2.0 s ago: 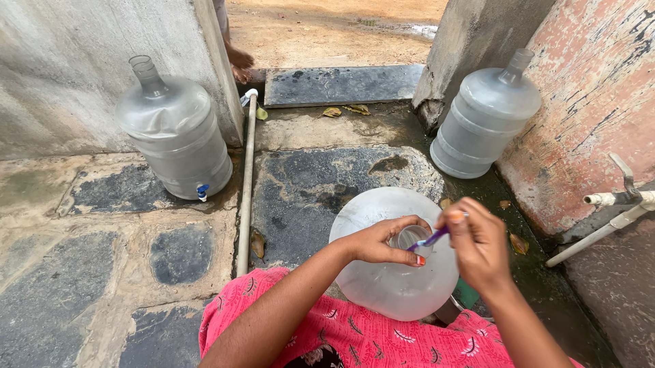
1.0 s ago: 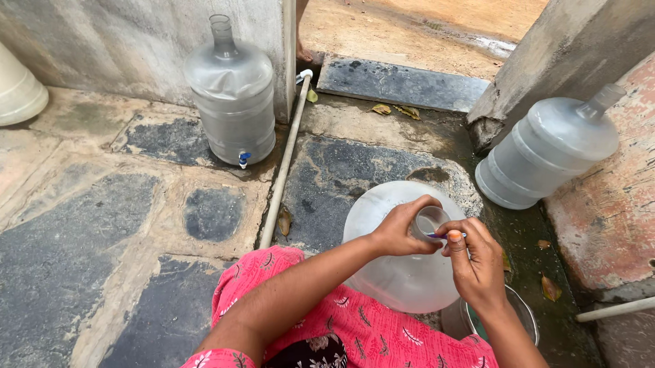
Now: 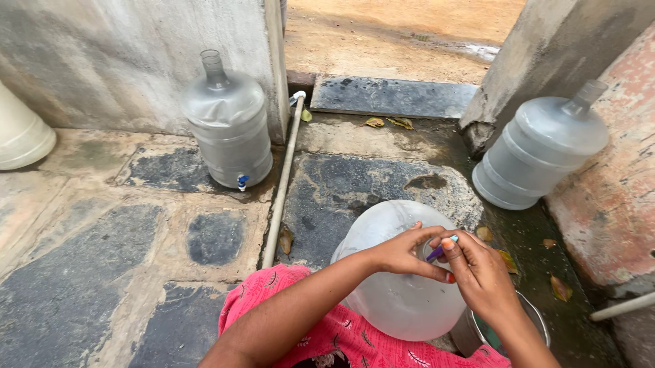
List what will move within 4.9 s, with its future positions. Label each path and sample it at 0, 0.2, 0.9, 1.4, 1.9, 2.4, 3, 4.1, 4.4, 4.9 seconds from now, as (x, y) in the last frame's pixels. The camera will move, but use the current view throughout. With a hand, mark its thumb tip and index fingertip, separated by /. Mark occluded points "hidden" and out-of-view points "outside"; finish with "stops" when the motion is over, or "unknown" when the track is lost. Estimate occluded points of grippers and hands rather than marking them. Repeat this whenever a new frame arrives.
purple toothbrush: (436, 254) (446, 251) (471, 252) (450, 255) (453, 258) (480, 258) (485, 255) (480, 256) (457, 254) (472, 259)
left hand: (445, 281)/(442, 254) (447, 279)/(451, 251) (448, 278)/(455, 248) (448, 281)/(454, 249) (450, 283)/(458, 251) (448, 282)/(455, 254) (446, 279)/(453, 249) (447, 280)/(454, 251) (447, 281)/(454, 251) (447, 288)/(458, 256)
right hand: (445, 241)/(437, 246) (458, 236)/(450, 243) (501, 236)/(482, 243) (464, 234)/(452, 245) (467, 235)/(456, 247) (523, 239)/(496, 246) (528, 236)/(500, 242) (519, 241)/(494, 249) (474, 234)/(462, 246) (499, 242)/(481, 253)

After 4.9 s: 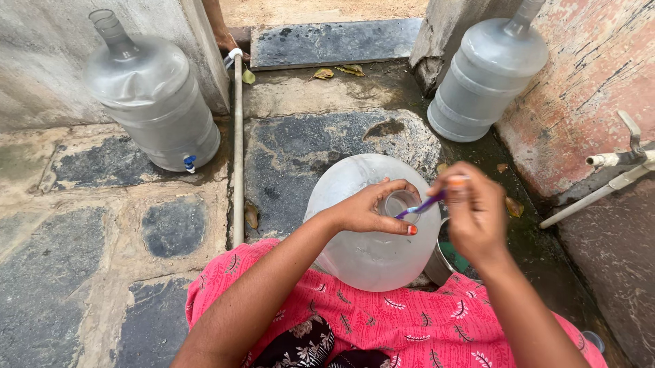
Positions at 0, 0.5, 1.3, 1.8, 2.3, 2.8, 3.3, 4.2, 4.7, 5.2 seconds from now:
purple toothbrush: (429, 202) (445, 208) (410, 207) (407, 202) (460, 201) (446, 198) (435, 201) (420, 202) (416, 212) (418, 217)
left hand: (411, 234)/(417, 200) (409, 238)/(417, 207) (409, 229)/(412, 189) (403, 228)/(411, 185) (416, 231)/(422, 200) (415, 232)/(421, 201) (415, 234)/(422, 200) (418, 232)/(429, 198) (419, 241)/(418, 209) (422, 248)/(433, 216)
right hand: (452, 181)/(437, 195) (478, 182)/(454, 196) (421, 181)/(416, 195) (419, 179)/(409, 193) (504, 174)/(475, 183) (491, 172)/(465, 184) (462, 183)/(445, 193) (434, 174)/(426, 191) (417, 190)/(417, 205) (415, 208)/(419, 204)

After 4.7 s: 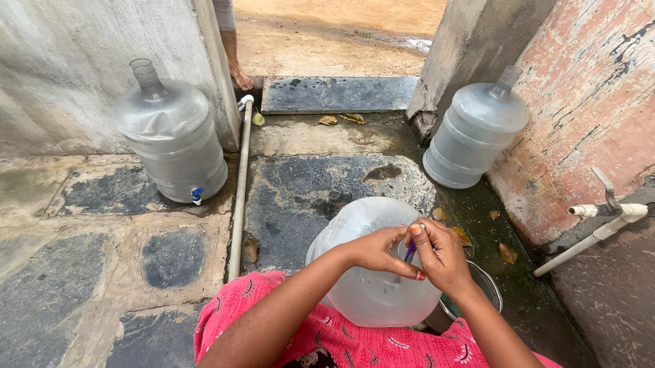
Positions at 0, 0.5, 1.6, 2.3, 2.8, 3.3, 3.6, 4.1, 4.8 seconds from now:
purple toothbrush: (411, 248) (413, 252) (427, 231) (423, 253) (456, 245) (420, 247) (425, 242) (416, 249) (430, 245)
left hand: (415, 278)/(414, 248) (417, 285)/(428, 254) (416, 272)/(419, 240) (420, 292)/(437, 254) (413, 278)/(422, 252) (411, 276)/(416, 249) (410, 277)/(420, 248) (408, 276)/(421, 248) (405, 272)/(415, 251)
right hand: (413, 227)/(413, 243) (411, 243)/(414, 241) (453, 217)/(430, 225) (425, 229)/(426, 243) (490, 223)/(468, 236) (427, 224)/(423, 240) (439, 218)/(432, 234) (422, 224)/(419, 239) (451, 221)/(440, 237)

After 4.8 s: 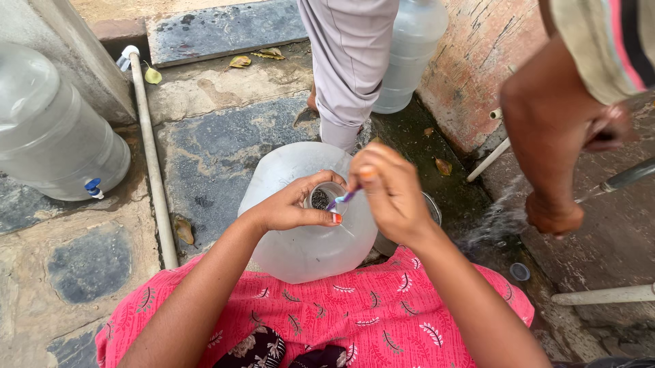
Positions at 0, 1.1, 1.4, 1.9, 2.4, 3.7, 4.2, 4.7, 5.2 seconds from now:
purple toothbrush: (347, 197) (323, 204) (362, 213) (330, 185) (335, 188) (342, 199) (339, 203) (335, 205) (335, 208)
large translucent plastic water jug: (309, 212) (312, 215) (312, 214) (306, 206) (297, 217) (306, 219) (309, 221) stops
left hand: (336, 225)/(344, 198) (338, 231)/(347, 201) (336, 231)/(347, 204) (344, 204)/(328, 161) (336, 225)/(337, 176) (354, 224)/(354, 185) (359, 231)/(365, 183) (355, 233)/(362, 192) (353, 234)/(361, 198)
right hand: (363, 166)/(359, 184) (321, 192)/(330, 199) (382, 213)/(380, 220) (333, 175)/(333, 175) (337, 175)/(334, 176) (348, 175)/(348, 184) (342, 177)/(344, 190) (331, 184)/(336, 197) (330, 187)/(335, 200)

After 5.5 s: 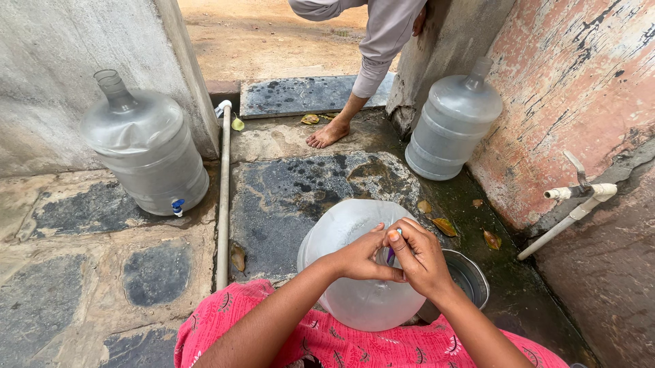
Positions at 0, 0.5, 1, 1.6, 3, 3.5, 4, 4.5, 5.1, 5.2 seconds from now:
purple toothbrush: (391, 254) (391, 253) (391, 252) (389, 250) (393, 245) (391, 231) (407, 218) (408, 223) (408, 231) (400, 231)
large translucent plastic water jug: (363, 265) (363, 264) (363, 264) (363, 263) (362, 260) (363, 253) (366, 241) (362, 242) (363, 248) (363, 249)
left hand: (402, 281)/(412, 250) (403, 280)/(412, 239) (402, 282)/(412, 238) (401, 280)/(409, 235) (400, 272)/(404, 237) (398, 261)/(407, 215) (396, 248)/(401, 224) (387, 250)/(394, 224) (388, 257)/(397, 231) (389, 257)/(397, 230)
right hand: (390, 233)/(391, 245) (391, 232)/(384, 235) (392, 233)/(420, 186) (390, 232)/(383, 234) (404, 224)/(399, 232) (397, 212)/(396, 218) (419, 197)/(414, 211) (423, 206)/(417, 218) (421, 214)/(418, 226) (407, 214)/(406, 225)

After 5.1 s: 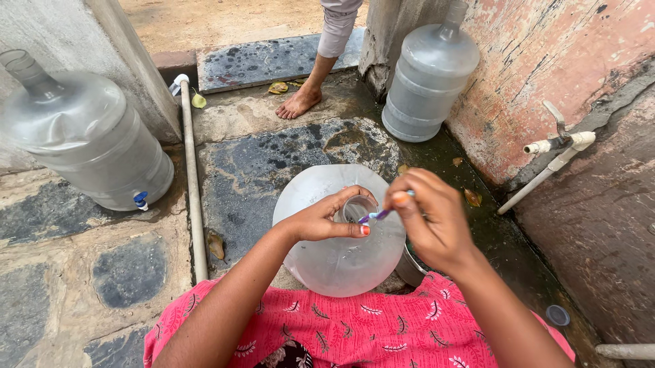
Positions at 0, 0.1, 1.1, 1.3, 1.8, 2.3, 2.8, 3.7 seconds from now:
purple toothbrush: (382, 214) (373, 213) (387, 226) (364, 226) (364, 206) (367, 200) (382, 223) (389, 219)
large translucent plastic water jug: (339, 230) (339, 231) (340, 236) (341, 238) (351, 226) (360, 222) (374, 233) (369, 233)
left hand: (365, 237)/(374, 208) (366, 237)/(374, 206) (365, 248)/(375, 220) (366, 250)/(377, 213) (372, 245)/(356, 206) (414, 336)/(415, 315) (381, 235)/(365, 191) (401, 249)/(403, 206)
right hand: (394, 195)/(392, 205) (379, 194)/(380, 205) (407, 206)/(403, 220) (361, 201)/(366, 214) (358, 204)/(365, 211) (362, 183)/(367, 200) (378, 203)/(380, 217) (385, 194)/(386, 206)

